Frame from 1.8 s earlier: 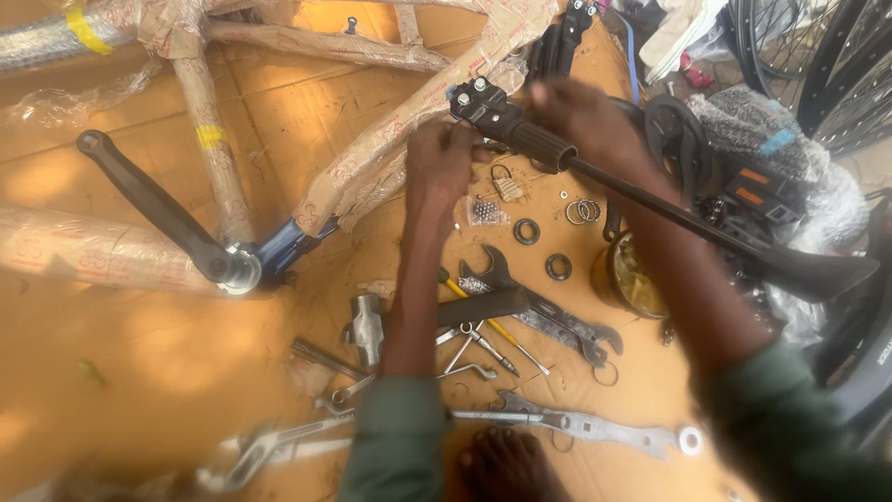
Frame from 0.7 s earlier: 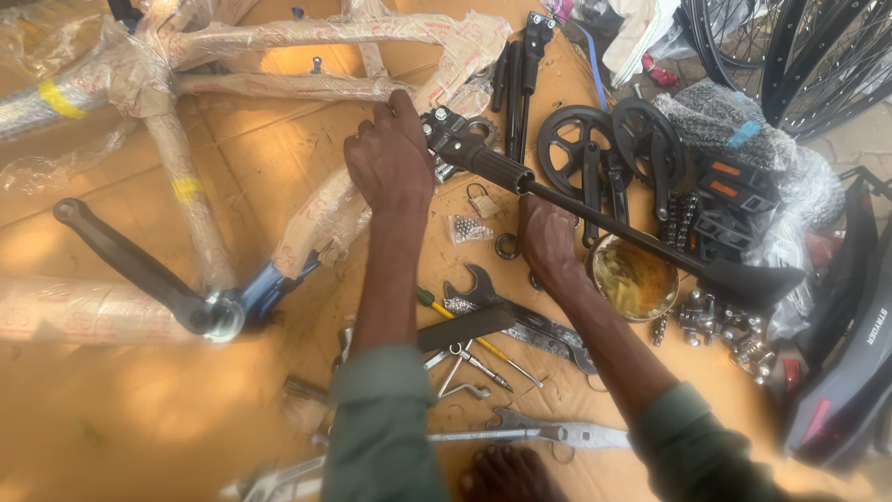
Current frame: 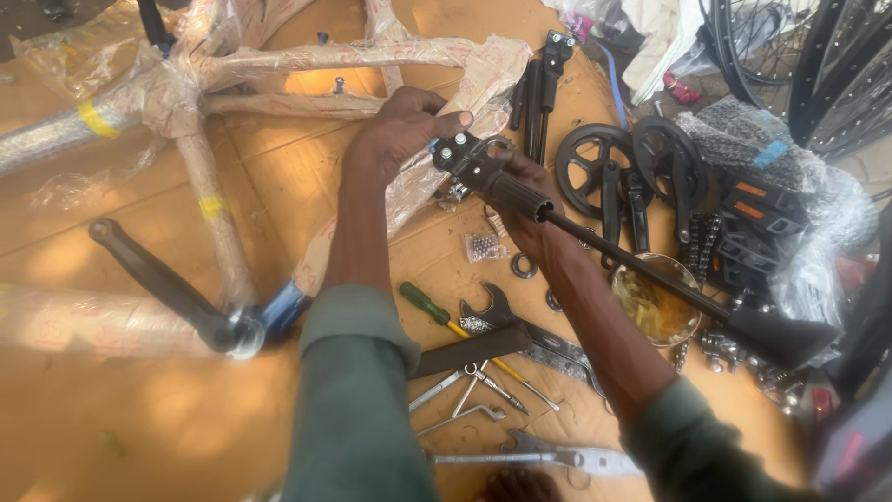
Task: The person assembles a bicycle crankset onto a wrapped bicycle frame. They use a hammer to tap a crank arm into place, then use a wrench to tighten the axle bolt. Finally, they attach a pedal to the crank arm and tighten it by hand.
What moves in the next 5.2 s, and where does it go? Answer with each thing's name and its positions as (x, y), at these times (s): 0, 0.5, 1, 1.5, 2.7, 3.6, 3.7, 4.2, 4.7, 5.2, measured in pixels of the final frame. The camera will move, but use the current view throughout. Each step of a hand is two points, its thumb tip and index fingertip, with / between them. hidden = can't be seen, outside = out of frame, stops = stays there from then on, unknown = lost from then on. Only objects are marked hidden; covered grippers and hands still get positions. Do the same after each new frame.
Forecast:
left hand: (471, 118)/(458, 121) (458, 120)/(441, 125) (464, 118)/(444, 142) (467, 123)/(450, 137) (469, 125)/(454, 135) (470, 123)/(449, 126) (470, 121)/(449, 122) stops
right hand: (492, 161)/(483, 160) (481, 153)/(471, 150) (472, 161)/(463, 153) (466, 159)/(457, 153) (482, 160)/(472, 155) (471, 153)/(464, 150) (471, 151)/(463, 148) (471, 159)/(464, 151) (465, 161)/(454, 152) (458, 159)/(453, 156)

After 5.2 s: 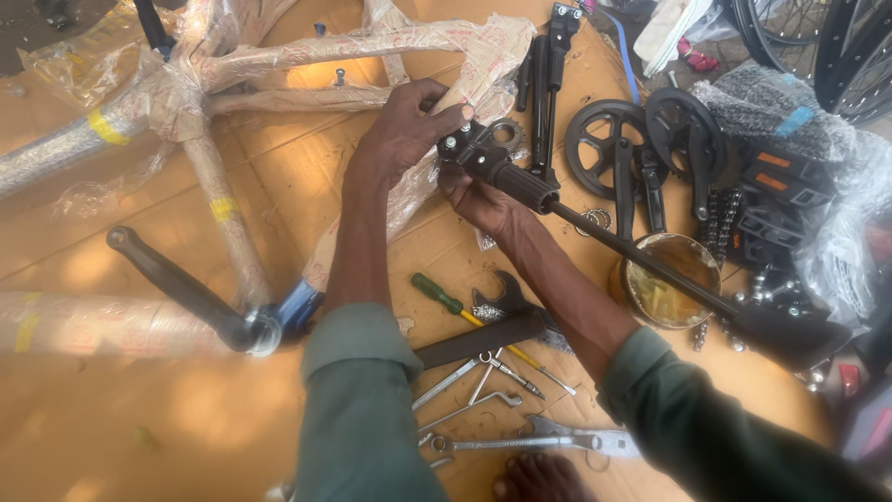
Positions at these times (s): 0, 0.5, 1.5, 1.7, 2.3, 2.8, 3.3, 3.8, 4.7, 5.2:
black bicycle kickstand: (602, 234) (596, 237) (612, 204) (618, 185) (612, 166) (622, 204) (620, 197) (615, 183) stops
small silver wrench: (443, 383) (443, 383) (443, 383) (443, 383) (443, 383) (443, 383) (443, 383) (462, 369) (496, 343) (561, 353)
left hand: (470, 114)/(459, 108) (466, 115)/(454, 110) (478, 104)/(456, 80) (492, 86)/(470, 69) (505, 76)/(483, 72) (482, 96)/(460, 78) (475, 92)/(450, 79) (411, 77)/(406, 79) (352, 290)/(350, 285) (243, 310)/(241, 311)
right hand: (465, 147)/(460, 144) (462, 146)/(455, 146) (477, 132)/(469, 139) (493, 113)/(480, 122) (499, 99)/(487, 112) (489, 121)/(473, 124) (474, 127)/(470, 128) (452, 360)/(457, 354) (516, 299)/(519, 288) (580, 317)/(583, 312)

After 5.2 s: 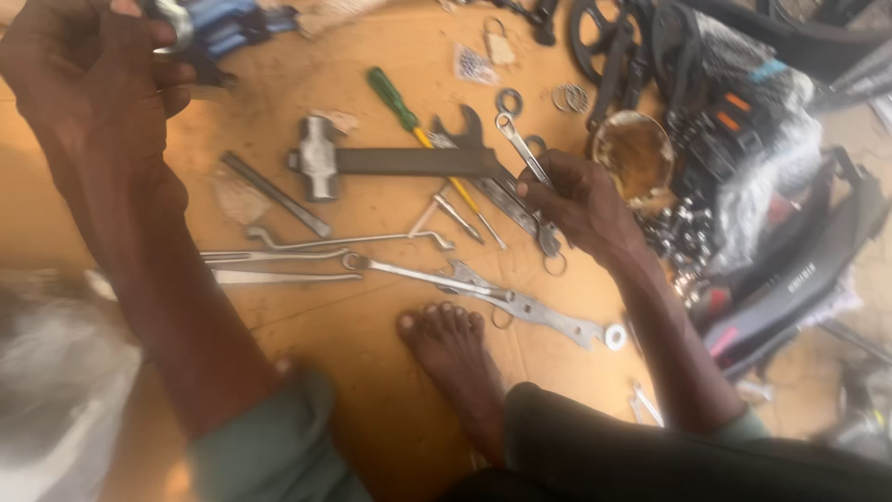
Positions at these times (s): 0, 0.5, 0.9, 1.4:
small silver wrench: (528, 158) (511, 207) (451, 180) (510, 182)
left hand: (132, 9)/(129, 12) (162, 22)/(163, 30) (131, 46)/(138, 54) (271, 71)/(266, 75)
right hand: (521, 193)/(524, 193) (503, 229)/(503, 230) (457, 206)/(457, 200) (507, 200)/(494, 196)

